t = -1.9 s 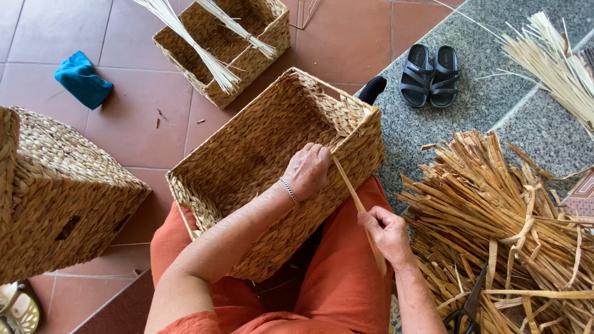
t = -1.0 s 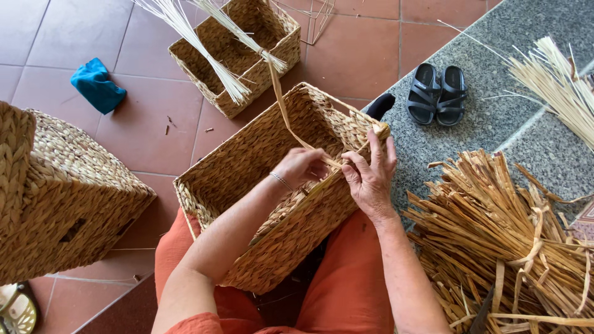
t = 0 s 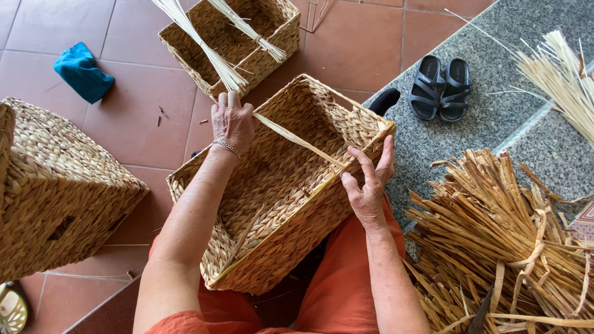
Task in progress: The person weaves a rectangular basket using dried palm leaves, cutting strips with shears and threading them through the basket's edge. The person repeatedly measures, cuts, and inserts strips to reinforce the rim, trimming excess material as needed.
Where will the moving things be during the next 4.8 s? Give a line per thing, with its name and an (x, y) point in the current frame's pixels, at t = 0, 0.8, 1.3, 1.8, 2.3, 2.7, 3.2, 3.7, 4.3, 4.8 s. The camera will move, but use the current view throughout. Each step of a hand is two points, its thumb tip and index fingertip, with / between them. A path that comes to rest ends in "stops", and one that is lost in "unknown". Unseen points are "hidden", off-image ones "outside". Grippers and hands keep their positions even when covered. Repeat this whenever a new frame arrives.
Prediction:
dried palm leaf strip: (292, 137) (318, 135) (323, 134) (323, 137) (359, 208) (360, 236) (350, 204) (349, 240) (277, 144) (282, 130)
left hand: (253, 113)/(252, 113) (332, 163)/(332, 153) (335, 163)/(334, 157) (337, 166)/(340, 160) (335, 166)/(337, 159) (338, 163)/(337, 165) (339, 168)/(335, 166) (339, 172)/(343, 154) (310, 151)/(318, 158) (260, 114)/(243, 103)
right hand: (346, 176)/(348, 153) (344, 177)/(361, 147) (342, 177)/(355, 175) (345, 175)/(348, 176) (393, 251)/(394, 255) (392, 292)/(393, 284) (352, 220)/(349, 218) (345, 244)/(345, 244) (340, 168)/(339, 157) (332, 176)/(337, 155)

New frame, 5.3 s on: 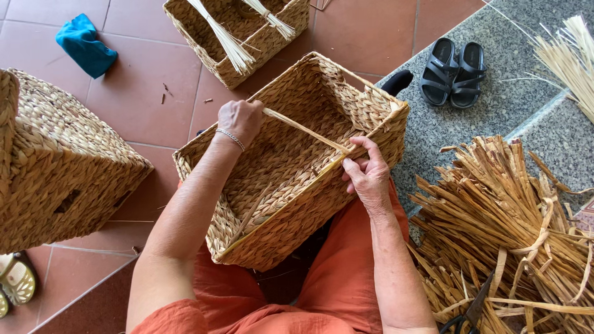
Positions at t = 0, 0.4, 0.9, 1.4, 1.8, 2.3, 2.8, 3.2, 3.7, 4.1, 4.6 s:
dried palm leaf strip: (299, 127) (327, 112) (329, 114) (337, 113) (341, 116) (355, 176) (375, 217) (357, 184) (357, 218) (355, 226) (288, 135)
left hand: (258, 111)/(255, 116) (311, 124)/(316, 134) (334, 151)/(330, 134) (339, 154)/(337, 142) (342, 150)/(341, 147) (340, 157)/(340, 143) (341, 160)/(342, 148) (342, 163)/(343, 157) (335, 165)/(335, 162) (340, 179)/(338, 162) (322, 140)/(325, 151)
right hand: (345, 162)/(351, 140) (345, 160)/(352, 139) (344, 162)/(352, 138) (345, 165)/(351, 158) (344, 162)/(345, 163) (383, 202)/(380, 205) (403, 263)/(405, 262) (357, 203)/(362, 193) (355, 224)/(356, 235) (353, 239)/(355, 252) (351, 158)/(351, 143)

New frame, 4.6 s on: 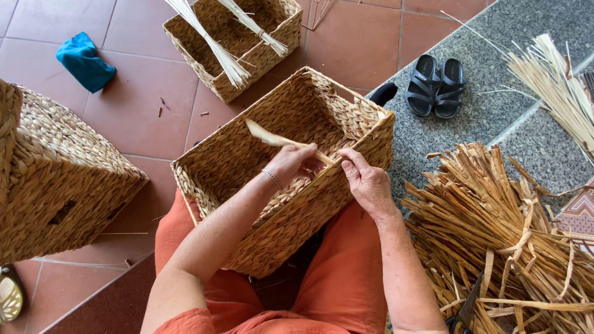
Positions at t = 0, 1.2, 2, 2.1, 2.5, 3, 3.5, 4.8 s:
dried palm leaf strip: (281, 142) (294, 134) (310, 147) (311, 148) (314, 146) (307, 150) (308, 152) (312, 160)
left hand: (314, 147)/(318, 157) (284, 129)/(289, 139) (316, 166)/(317, 159) (316, 168)/(316, 163) (323, 165)/(324, 153) (316, 166)/(318, 157) (319, 170)/(324, 161) (328, 166)/(327, 168)
right hand: (341, 162)/(341, 148) (328, 174)/(340, 148) (329, 175)/(342, 149) (329, 175)/(343, 150) (330, 174)/(343, 150) (331, 175)/(344, 151) (330, 174)/(343, 152) (331, 176)/(335, 177)

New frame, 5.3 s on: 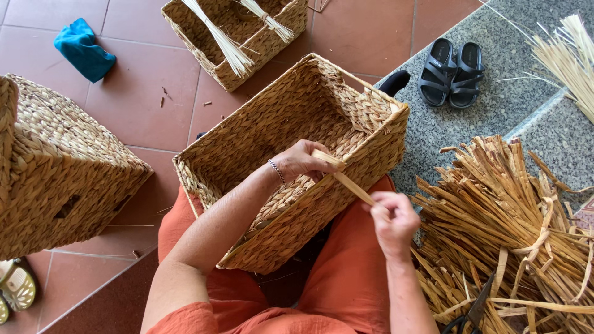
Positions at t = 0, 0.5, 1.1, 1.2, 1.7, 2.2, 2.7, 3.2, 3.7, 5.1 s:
dried palm leaf strip: (348, 182) (366, 213) (343, 183) (344, 184) (354, 206) (357, 203) (361, 205) (295, 159) (298, 131) (319, 151)
left hand: (334, 168)/(334, 165) (334, 172)/(331, 165) (326, 182)/(328, 172) (328, 186)/(328, 175) (334, 169)/(326, 171) (329, 169)/(328, 165) (338, 187)/(343, 170) (320, 154)/(324, 159) (290, 116)/(273, 98) (326, 165)/(329, 161)
right hand: (379, 204)/(377, 206) (398, 243)/(401, 241) (344, 186)/(348, 192) (345, 190)/(350, 197) (346, 186)/(345, 182) (367, 176)/(361, 178) (365, 208)/(364, 214) (342, 170)/(341, 150) (336, 167)/(340, 153) (332, 175)/(341, 156)

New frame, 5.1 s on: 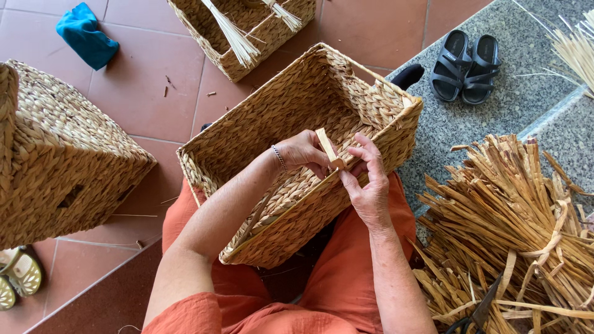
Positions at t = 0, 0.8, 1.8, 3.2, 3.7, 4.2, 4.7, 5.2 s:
dried palm leaf strip: (327, 146) (335, 160) (337, 188) (351, 197) (331, 209) (298, 135) (309, 141) (322, 146)
left hand: (334, 160)/(336, 156) (337, 151)/(338, 155) (339, 152)/(332, 152) (329, 174)/(335, 164) (339, 182)/(342, 152) (290, 123)/(291, 121) (287, 124)/(285, 117) (328, 160)/(331, 150)
right hand: (339, 171)/(349, 151) (351, 179)/(349, 183) (341, 192)/(342, 186) (352, 204)/(352, 211) (336, 211)/(338, 217) (342, 167)/(355, 140) stops

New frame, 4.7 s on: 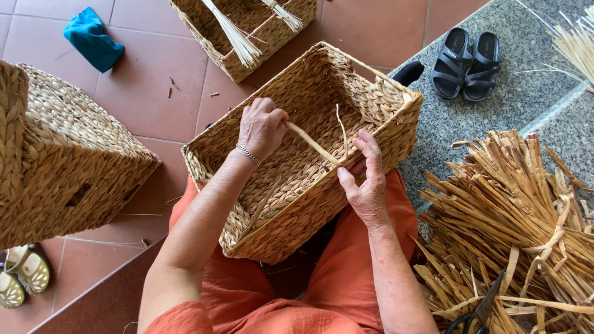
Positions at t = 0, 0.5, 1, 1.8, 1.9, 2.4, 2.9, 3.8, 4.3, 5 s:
dried palm leaf strip: (309, 141) (322, 145) (332, 148) (334, 143) (334, 143) (327, 154) (330, 153) (359, 200) (347, 192) (336, 203)
left hand: (287, 124)/(285, 117) (328, 159)/(331, 150) (337, 163)/(338, 158) (336, 160)/(338, 162) (337, 160)/(338, 160) (334, 166)/(336, 165) (335, 165)/(337, 163) (330, 168)/(333, 155) (331, 173)/(329, 167) (328, 188)/(334, 165)
right hand: (341, 170)/(354, 141) (340, 170)/(354, 143) (338, 170)/(352, 146) (343, 164)/(350, 158) (343, 166)/(350, 157) (340, 170)/(351, 160) (338, 177)/(346, 174) (382, 229)/(382, 232) (346, 186)/(344, 187) (333, 204)/(339, 210)

